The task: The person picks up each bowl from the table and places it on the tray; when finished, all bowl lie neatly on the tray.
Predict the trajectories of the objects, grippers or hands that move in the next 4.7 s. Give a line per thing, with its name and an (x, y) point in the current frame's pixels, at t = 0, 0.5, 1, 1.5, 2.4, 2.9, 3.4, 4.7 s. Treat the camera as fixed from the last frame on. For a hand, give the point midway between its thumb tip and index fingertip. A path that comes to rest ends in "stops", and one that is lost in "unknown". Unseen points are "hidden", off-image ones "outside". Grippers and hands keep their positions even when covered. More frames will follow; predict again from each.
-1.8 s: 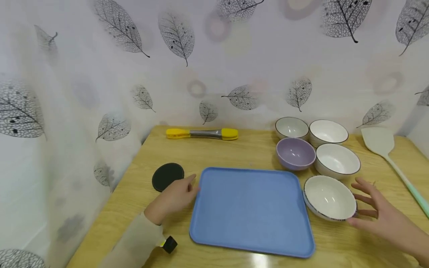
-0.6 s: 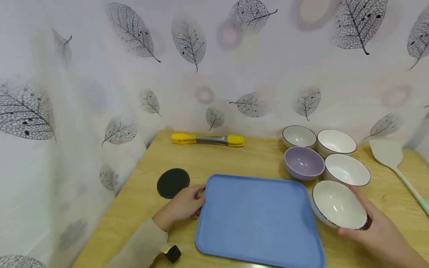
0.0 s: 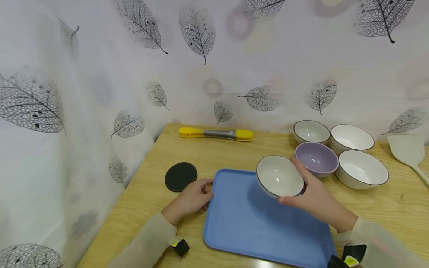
white bowl with speckled blue rim: (280, 178) (244, 171) (233, 174) (229, 178) stops
white bowl with dark rim: (362, 170) (362, 170) (362, 170) (362, 170) (362, 170) (362, 170) (364, 170) (374, 158)
right hand: (286, 178) (248, 170) (238, 172) (234, 173) (332, 165) (393, 163) (376, 167) (383, 160)

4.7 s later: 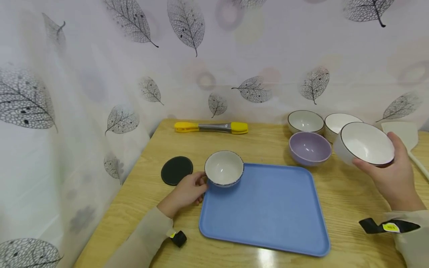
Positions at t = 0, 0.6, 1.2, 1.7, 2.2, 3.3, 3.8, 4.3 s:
white bowl with dark rim: (365, 145) (328, 156) (270, 189) (237, 205) (226, 211) (220, 212) stops
right hand: (374, 146) (334, 159) (277, 189) (242, 205) (230, 209) (223, 208) (262, 179) (325, 141)

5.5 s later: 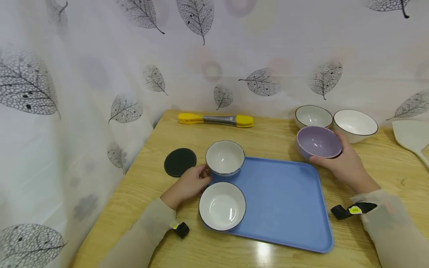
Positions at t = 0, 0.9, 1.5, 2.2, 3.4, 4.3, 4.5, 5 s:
purple bowl: (319, 144) (277, 164) (269, 166) stops
large white bowl with dark rim: (355, 126) (355, 126) (355, 126) (355, 126) (354, 125) (365, 128) (361, 130) (345, 136)
right hand: (323, 142) (282, 163) (274, 165) (329, 136) (363, 124) (368, 127) (364, 129) (351, 136)

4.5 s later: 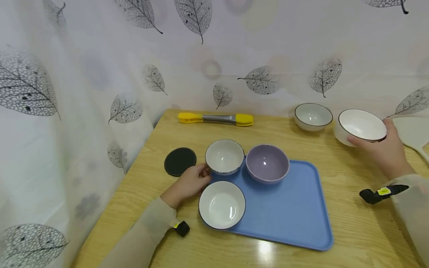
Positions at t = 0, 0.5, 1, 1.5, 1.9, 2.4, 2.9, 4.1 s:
large white bowl with dark rim: (361, 127) (344, 134) (333, 141) (315, 163) (296, 194) (279, 211) (273, 211) (274, 212)
right hand: (363, 126) (350, 133) (340, 144) (325, 168) (306, 195) (288, 211) (282, 211) (282, 212)

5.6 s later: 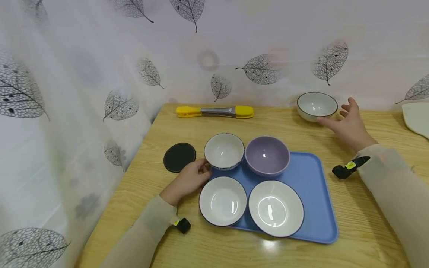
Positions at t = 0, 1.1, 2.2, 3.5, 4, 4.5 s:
pale gray bowl with brown rim: (317, 106) (316, 107) (325, 112) (325, 170) (323, 175) (321, 179)
right hand: (336, 106) (324, 103) (331, 110) (331, 170) (328, 175) (326, 176)

